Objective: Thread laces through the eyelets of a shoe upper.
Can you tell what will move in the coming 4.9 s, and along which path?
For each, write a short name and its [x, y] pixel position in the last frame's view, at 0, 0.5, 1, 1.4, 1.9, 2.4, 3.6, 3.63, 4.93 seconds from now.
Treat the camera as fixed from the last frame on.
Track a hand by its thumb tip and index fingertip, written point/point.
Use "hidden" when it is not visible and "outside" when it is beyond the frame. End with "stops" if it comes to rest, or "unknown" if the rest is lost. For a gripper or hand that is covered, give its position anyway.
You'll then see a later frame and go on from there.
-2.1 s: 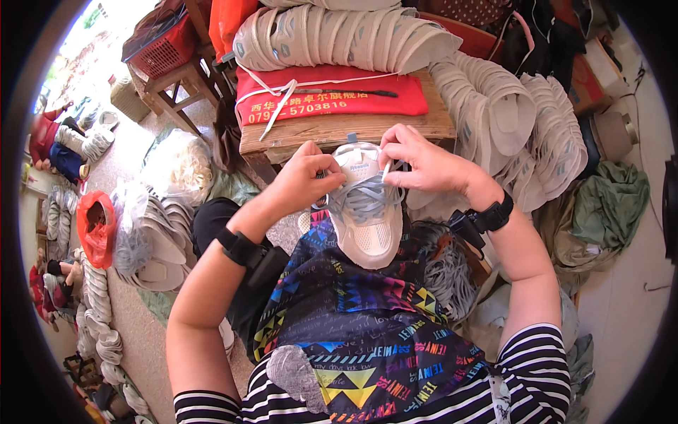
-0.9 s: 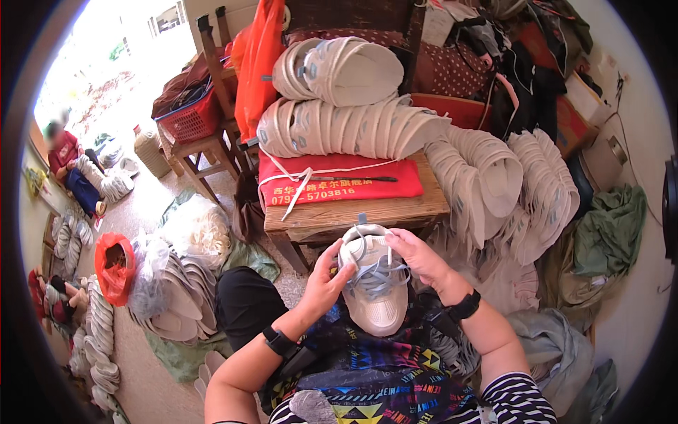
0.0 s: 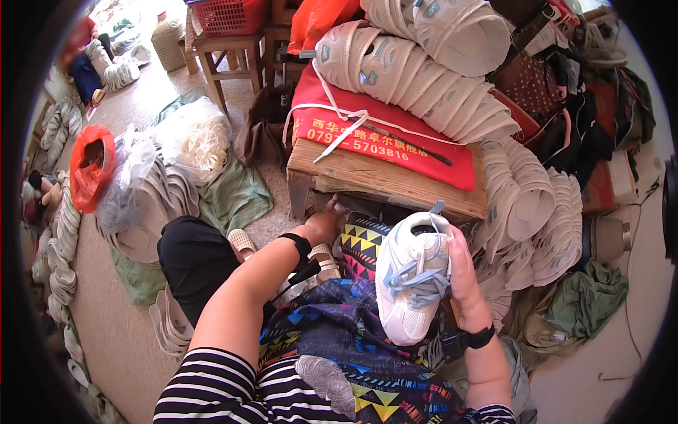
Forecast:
white shoe upper with blue laces: [413, 278] [415, 275] [415, 281] [407, 278] [408, 304] [405, 303] hidden hidden hidden
white mesh shoe upper: hidden hidden [290, 254] [335, 245] [373, 206] [375, 204] [392, 255] [393, 255] [383, 253]
left hand: [335, 231]/[345, 208] [332, 224]/[337, 218] [291, 242]/[292, 236] [312, 247]/[332, 219] [391, 278]/[420, 267] [371, 308]/[396, 304] [398, 228]/[379, 180] [400, 235]/[381, 181] [386, 232]/[373, 191]
right hand: [453, 238]/[436, 223] [454, 242]/[441, 226] [447, 231]/[433, 218] [426, 216]/[411, 208] [435, 202]/[422, 196] [430, 190]/[413, 173] [431, 273]/[424, 269] [430, 273]/[426, 270] [419, 311]/[417, 315]

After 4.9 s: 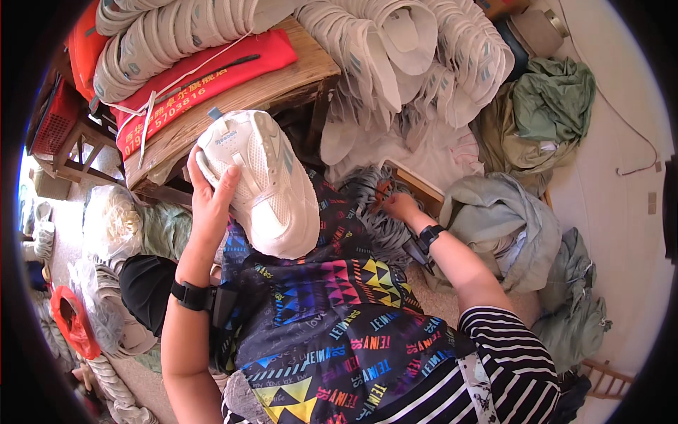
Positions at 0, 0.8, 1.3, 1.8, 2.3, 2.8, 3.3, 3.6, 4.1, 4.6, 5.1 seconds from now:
flat gray-blue shoelace: hidden [385, 180] [305, 193] [304, 191] [270, 210] [272, 183] [269, 187] [268, 185] [263, 187] [258, 178] [252, 194]
left hand: [234, 166]/[208, 141] [233, 177]/[195, 135] [286, 222]/[298, 209] [232, 247]/[243, 252] [279, 222]/[277, 222] [261, 222]/[258, 192] [266, 219]/[259, 189] [268, 217]/[257, 187] [260, 222]/[241, 182] [253, 191]/[246, 171] [194, 274]/[202, 267]
right hand: [383, 203]/[386, 208] [388, 167]/[388, 168] [328, 158]/[317, 155] [401, 123]/[395, 115] [278, 213]/[272, 205] [285, 177]/[288, 171] [280, 179]/[288, 166] [277, 178]/[284, 171] [273, 180]/[281, 171] [264, 180]/[270, 173] [316, 183]/[317, 173]

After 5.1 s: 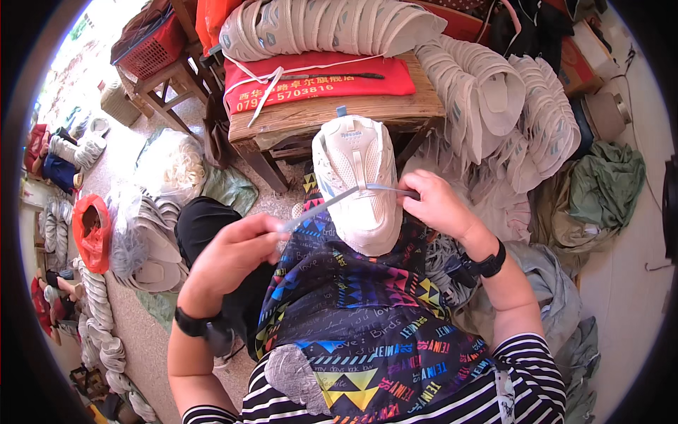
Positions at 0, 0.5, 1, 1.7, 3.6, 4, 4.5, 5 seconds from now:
flat gray-blue shoelace: [352, 191] [328, 197] [356, 192] [359, 189] [364, 192] [363, 192] [364, 192] [351, 178]
left hand: [275, 238]/[285, 234] [119, 266]/[120, 262] [118, 287]/[118, 282] [323, 186]/[329, 187] [335, 203]/[340, 189] [337, 208]/[339, 191] [339, 207]/[340, 189] [340, 190]/[337, 176]
right hand: [402, 202]/[405, 194] [481, 180]/[476, 169] [525, 257]/[527, 254] [400, 191]/[394, 192] [392, 185]/[387, 192] [390, 181]/[385, 189] [379, 185]/[391, 192] [358, 165]/[354, 160]

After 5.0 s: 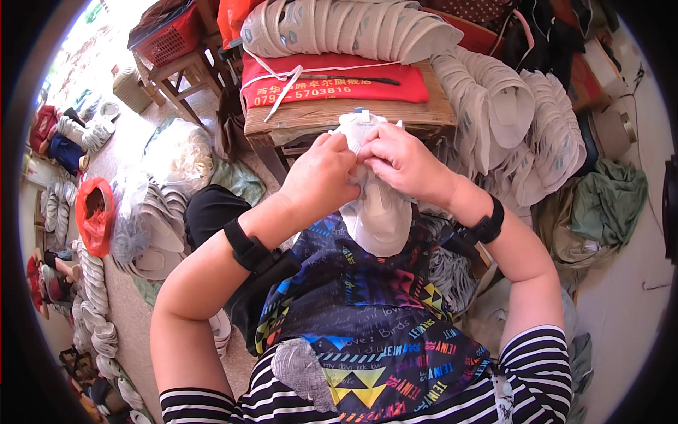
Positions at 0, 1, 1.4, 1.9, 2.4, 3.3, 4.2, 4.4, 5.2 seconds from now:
white mesh shoe upper: [373, 193] [377, 183] [374, 187] [369, 189] [371, 189] [373, 191] [369, 184] [375, 175] [371, 185]
flat gray-blue shoelace: [362, 178] [366, 172] [388, 180] [385, 178] [379, 173] [374, 176] [392, 151] [424, 153] [362, 181]
left hand: [351, 190]/[349, 176] [353, 171]/[342, 170] [375, 177]/[378, 172] [373, 181]/[381, 171] [372, 172]/[377, 166] [367, 174]/[371, 174] [368, 155]/[388, 150] [391, 183]/[403, 188] [320, 171]/[330, 189]
right hand: [371, 166]/[367, 161] [372, 99]/[372, 98] [397, 181]/[401, 167] [396, 196]/[395, 178] [383, 175]/[386, 176] [376, 168]/[365, 160] unknown

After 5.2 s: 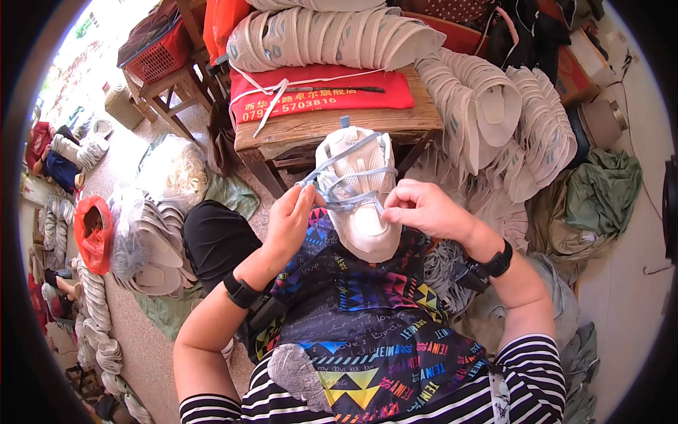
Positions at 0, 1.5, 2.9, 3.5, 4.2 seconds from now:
flat gray-blue shoelace: [352, 191] [335, 179] [358, 192] [359, 198] [366, 196]
left hand: [310, 183]/[320, 201] [254, 8]/[273, 31] [127, 195]/[128, 190] [107, 240]/[107, 231] [335, 189]/[344, 201]
right hand: [387, 214]/[390, 211] [375, 201]/[384, 194] [483, 118]/[478, 123] [574, 177]/[573, 173] [394, 193]/[391, 196]

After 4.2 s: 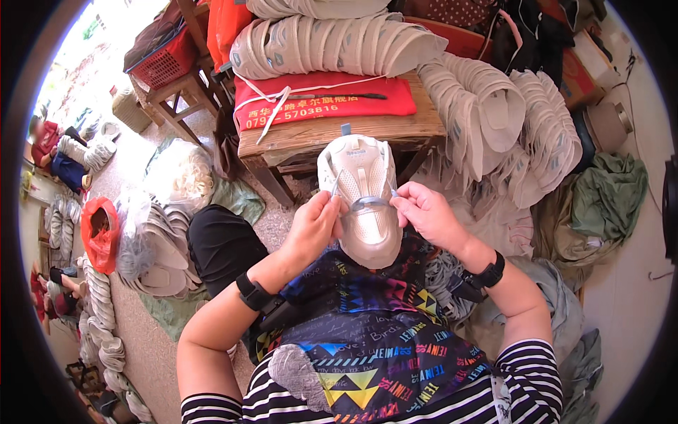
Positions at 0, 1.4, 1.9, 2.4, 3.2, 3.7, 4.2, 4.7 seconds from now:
white mesh shoe upper: [361, 200] [363, 202] [361, 202] [361, 203] [361, 201] [363, 201] [363, 199] [370, 215]
flat gray-blue shoelace: [367, 202] [364, 204] [363, 204] [366, 203] [364, 202] [363, 203] [360, 200] [354, 194]
left hand: [336, 195]/[345, 208] [341, 206]/[343, 225] [338, 201]/[337, 216] [343, 208]/[345, 224] [343, 212]/[336, 202] [343, 203]/[332, 199] [343, 193]/[337, 194] [355, 161]/[353, 159]
right hand: [394, 199]/[392, 202] [397, 199]/[398, 199] [394, 195]/[384, 176] [395, 200]/[388, 187] [376, 192]/[383, 187] [373, 188]/[376, 187] [377, 195]/[378, 188] [375, 174]/[371, 174]

